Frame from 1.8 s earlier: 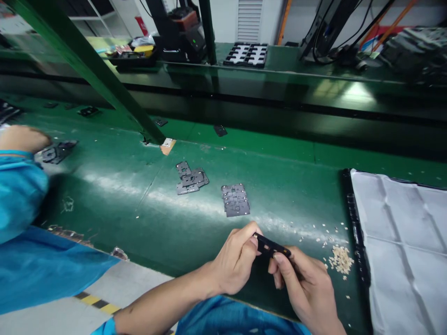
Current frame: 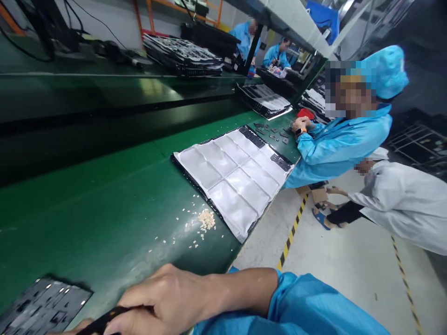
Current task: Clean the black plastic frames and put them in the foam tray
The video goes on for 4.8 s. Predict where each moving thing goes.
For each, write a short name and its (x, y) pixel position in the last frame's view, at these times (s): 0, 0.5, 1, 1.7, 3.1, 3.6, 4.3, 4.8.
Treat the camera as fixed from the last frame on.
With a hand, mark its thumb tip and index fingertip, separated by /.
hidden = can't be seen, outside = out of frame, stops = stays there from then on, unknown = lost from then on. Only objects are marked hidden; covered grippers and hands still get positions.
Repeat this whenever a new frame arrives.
black plastic frame: (105, 322) (118, 274) (103, 304) (101, 307) (104, 315) (105, 316) (96, 329) (96, 333)
right hand: outside (130, 274)/(153, 286) (120, 294)/(143, 306) (111, 308)/(129, 321) (116, 289)/(106, 301) (113, 289)/(122, 299) (105, 309)/(115, 314) (106, 311)/(115, 316)

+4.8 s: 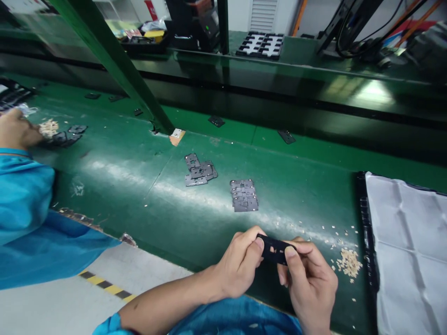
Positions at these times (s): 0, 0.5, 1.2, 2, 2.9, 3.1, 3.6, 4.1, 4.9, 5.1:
black plastic frame: (275, 249) (271, 251) (267, 248) (257, 240) (250, 207) (249, 208) (251, 209) (247, 215) stops
black plastic frame: (286, 136) (286, 136) (286, 136) (286, 136) (286, 136) (321, 141) (325, 139) (361, 192) (360, 248) (347, 251)
left hand: (263, 236)/(261, 256) (262, 230)/(256, 250) (253, 232)/(249, 251) (246, 232)/(246, 236) (257, 207)/(257, 183) (252, 207)/(254, 183) (251, 208)/(256, 181) (290, 287)/(289, 237) (319, 246)/(327, 214) (323, 239)/(317, 232)
right hand: (287, 246)/(284, 253) (277, 259)/(277, 254) (275, 247)/(273, 249) (267, 241)/(264, 235) (315, 188)/(312, 181) (322, 148)/(326, 142) (319, 142)/(324, 141) (360, 190)/(349, 192) (351, 251)/(339, 242) (332, 250)/(324, 240)

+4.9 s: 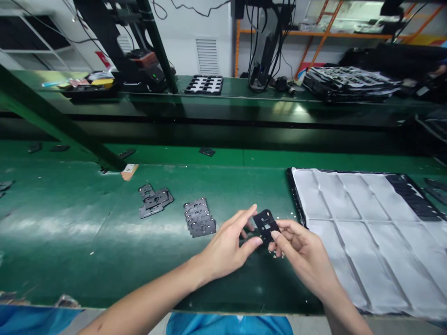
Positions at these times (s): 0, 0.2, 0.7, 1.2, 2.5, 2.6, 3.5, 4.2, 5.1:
black plastic frame: (265, 225) (254, 229) (233, 236) (229, 237) (236, 233) (241, 231) (237, 233) (232, 231) (221, 233)
left hand: (257, 235)/(259, 207) (250, 228)/(251, 224) (231, 227)/(241, 240) (226, 225)/(235, 240) (232, 240)/(238, 246) (238, 247)/(238, 250) (237, 238)/(235, 259) (233, 237)/(231, 256) (222, 234)/(230, 239)
right hand: (272, 230)/(268, 227) (262, 234)/(257, 229) (247, 241)/(243, 244) (245, 242)/(244, 251) (253, 238)/(249, 241) (256, 237)/(251, 235) (253, 230)/(247, 237) (250, 229)/(243, 235) (240, 244)/(234, 226)

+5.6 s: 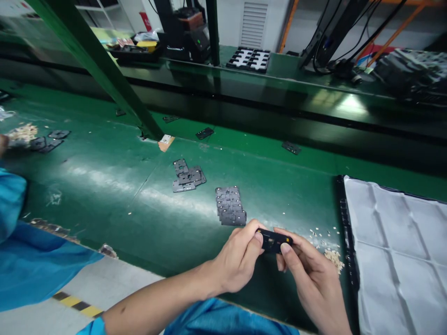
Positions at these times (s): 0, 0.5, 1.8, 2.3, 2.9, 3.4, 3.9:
black plastic frame: (275, 241) (273, 243) (266, 247) (264, 247) (265, 248) (261, 247) (256, 249)
left hand: (263, 231)/(265, 247) (261, 235)/(267, 248) (256, 235)/(256, 253) (255, 238)/(257, 258) (254, 246)/(259, 260) (251, 242)/(256, 258) (250, 241)/(250, 262)
right hand: (283, 245)/(274, 231) (281, 246)/(274, 232) (278, 248)/(273, 235) (278, 243)/(272, 240) (277, 242)/(270, 243) (273, 245)/(266, 242) (271, 244)/(269, 252)

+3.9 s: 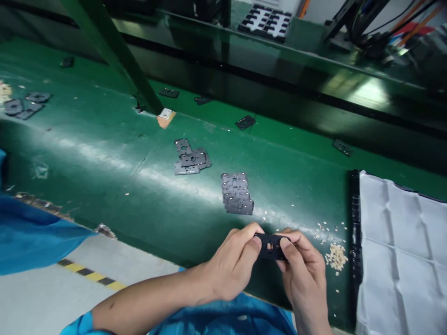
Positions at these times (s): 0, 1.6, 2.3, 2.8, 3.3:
black plastic frame: (272, 246) (243, 213) hidden hidden (225, 205)
left hand: (260, 234)/(259, 255) (244, 214)/(246, 187) unknown
right hand: (282, 238)/(278, 245) (260, 229)/(255, 217) (294, 256)/(308, 287) (292, 259)/(286, 239) (309, 279)/(295, 245)

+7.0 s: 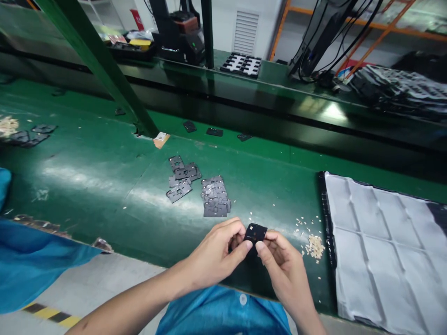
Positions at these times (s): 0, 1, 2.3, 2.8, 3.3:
left hand: (250, 243)/(239, 251) (255, 237)/(244, 248) (255, 239)/(249, 250) stops
right hand: (257, 243)/(254, 243) (268, 232)/(262, 230) stops

